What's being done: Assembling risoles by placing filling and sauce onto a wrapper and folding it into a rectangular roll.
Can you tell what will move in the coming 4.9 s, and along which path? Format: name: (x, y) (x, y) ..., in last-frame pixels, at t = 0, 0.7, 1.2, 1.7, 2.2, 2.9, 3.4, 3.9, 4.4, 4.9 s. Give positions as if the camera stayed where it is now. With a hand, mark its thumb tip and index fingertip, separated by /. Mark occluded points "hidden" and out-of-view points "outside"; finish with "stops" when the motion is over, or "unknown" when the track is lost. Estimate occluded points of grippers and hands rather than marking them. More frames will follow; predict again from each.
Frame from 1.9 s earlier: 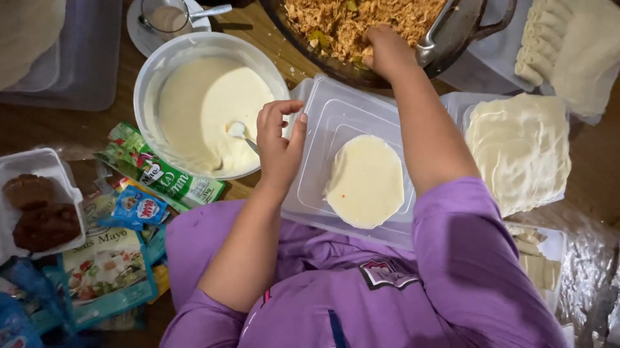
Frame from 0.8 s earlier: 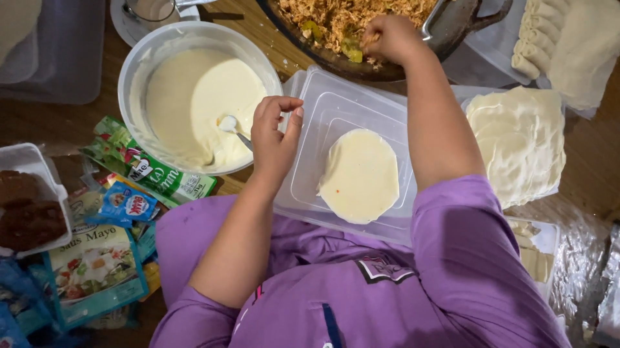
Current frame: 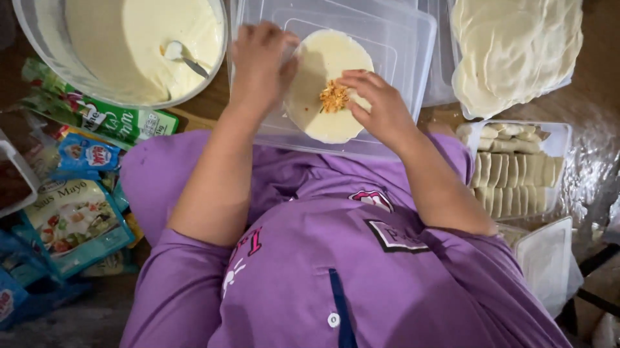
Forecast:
round pale risole wrapper: (329, 85) (329, 85) (329, 85) (329, 85) (329, 85) (329, 85) (329, 85) (329, 85) (329, 85) (341, 96)
small metal sauce spoon: (185, 59) (185, 59) (185, 59) (177, 59) (195, 80) (298, 84) (397, 95) (204, 19) (203, 62) (203, 62)
left hand: (295, 57)/(297, 47) (334, 99)/(325, 90) (319, 88)/(313, 66) (239, 63)/(233, 47) (239, 58)/(230, 41) (220, 40)/(208, 22) (272, 46)/(268, 30) (295, 98)/(298, 76) (300, 105)/(295, 91) (313, 138)/(309, 130)
right hand: (350, 105)/(336, 82) (343, 113)/(340, 91) (351, 92)/(343, 89) (182, 69)/(199, 62) (198, 63)/(203, 71) (310, 86)/(306, 86) (426, 119)/(422, 112) (213, 19)/(214, 16) (341, 66)/(335, 64) (357, 145)/(359, 141)

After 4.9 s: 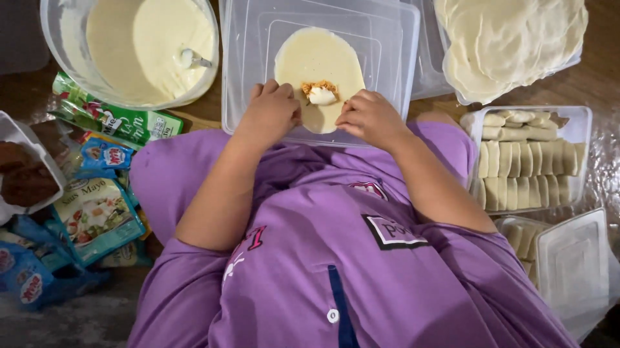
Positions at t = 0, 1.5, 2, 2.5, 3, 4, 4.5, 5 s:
round pale risole wrapper: (319, 80) (315, 71) (333, 74) (326, 69) (323, 69) (324, 69) (323, 69) (323, 59)
left hand: (297, 124)/(293, 116) (279, 117)/(274, 109) (319, 112)/(320, 103) (309, 96)/(308, 76) (331, 113)/(326, 81) (318, 117)/(320, 86) (313, 106)/(310, 94) (316, 78)/(305, 63)
right hand: (339, 127)/(341, 123) (306, 112)/(295, 102) (367, 113)/(367, 104) (333, 98)/(332, 95) (345, 73)/(339, 67) (343, 72)/(339, 64) (325, 107)/(327, 92) (327, 84)/(326, 74)

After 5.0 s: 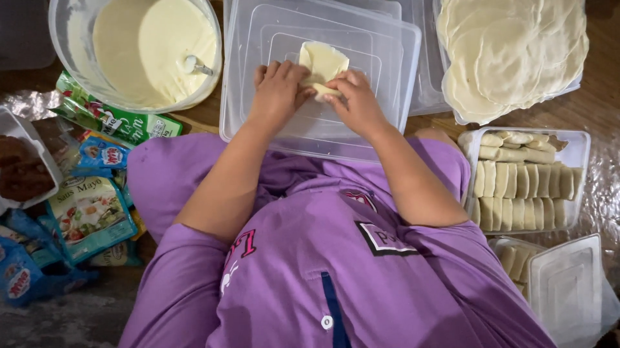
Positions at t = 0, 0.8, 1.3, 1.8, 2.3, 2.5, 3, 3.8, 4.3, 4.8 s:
round pale risole wrapper: (323, 73) (321, 57) (330, 50) (343, 45) (368, 100) (390, 142) (387, 158) (388, 168) (387, 169) (455, 139)
left hand: (315, 91)/(305, 76) (309, 66)/(313, 55) (317, 44)/(305, 44) (326, 62)/(333, 31) (320, 74)/(385, 73) (346, 111)/(403, 124) (388, 175)/(399, 146) (389, 169)/(394, 159) (392, 173)/(390, 158) (274, 124)/(268, 108)
right hand: (325, 97)/(326, 88) (326, 85)/(323, 60) (346, 59)/(342, 45) (348, 44)/(353, 36) (350, 164)/(393, 75) (385, 166)/(389, 139) (380, 166)/(372, 139) (372, 182)/(375, 150) (368, 180)/(372, 151) (444, 152)/(462, 126)

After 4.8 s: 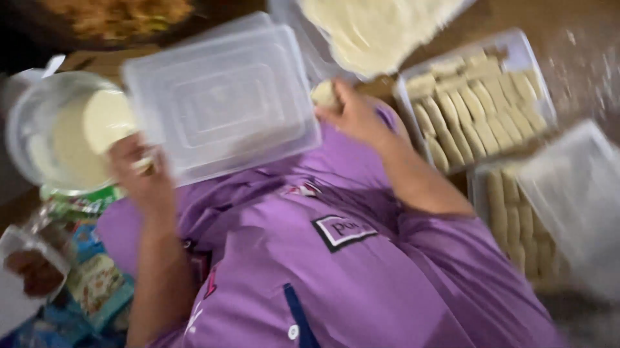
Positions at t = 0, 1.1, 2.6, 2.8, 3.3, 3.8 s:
round pale risole wrapper: hidden hidden (386, 11) (420, 3) (399, 57) (264, 136)
left hand: (155, 150)/(136, 140) (104, 171)/(92, 166) (113, 168)/(104, 163) (112, 169)/(101, 164) (222, 141)/(214, 130) (226, 148)/(229, 145)
right hand: (315, 110)/(330, 82) (419, 91)/(414, 75) outside outside outside (268, 128)/(266, 119)

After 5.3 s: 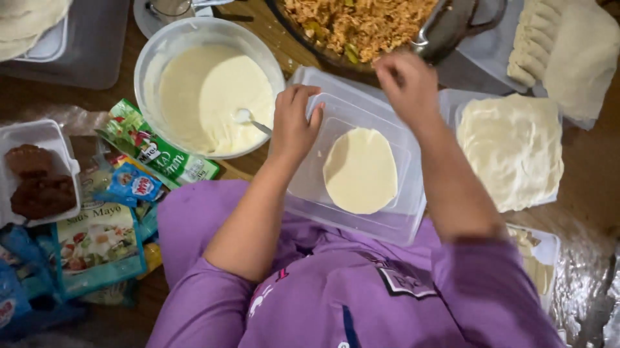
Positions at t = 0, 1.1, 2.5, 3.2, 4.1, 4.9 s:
pinch of orange shredded filling: hidden (358, 27) (361, 174) (367, 176) (361, 174) (357, 178)
left hand: (319, 105)/(318, 92) (310, 98)/(310, 91) (345, 166)/(341, 159) (357, 184)/(354, 173) (345, 173)/(342, 159) (359, 146)/(357, 129)
right hand: (379, 66)/(379, 70) (359, 30)/(355, 22) (371, 176)/(370, 169) (369, 179)/(375, 176) (370, 180)/(366, 160) (319, 116)/(320, 107)

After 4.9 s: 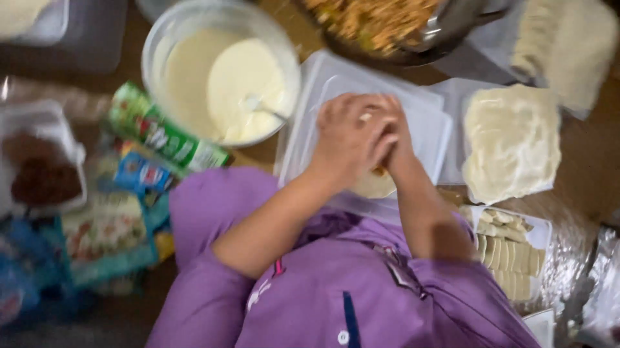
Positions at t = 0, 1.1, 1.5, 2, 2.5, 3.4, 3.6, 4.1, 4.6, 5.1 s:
small metal sauce spoon: (264, 108) (251, 108) (254, 123) (264, 120) (408, 169) (404, 171) (405, 173) (403, 176) (407, 169) (269, 94)
left hand: (396, 134)/(393, 117) (360, 117)/(352, 111) (362, 115)/(354, 108) (358, 112)/(355, 99) (356, 103)/(348, 79) (367, 136)/(366, 137) (384, 144)/(376, 149) (394, 150)/(384, 164) (379, 122)/(371, 123) (394, 161)/(401, 148)
right hand: (342, 103)/(343, 94) (277, 101)/(273, 108) (264, 107)/(260, 118) (306, 121)/(300, 120) (421, 183)/(421, 173) (428, 187)/(421, 185) (427, 189)/(420, 187) (429, 193)/(421, 188) (428, 184)/(422, 178) (298, 103)/(284, 97)

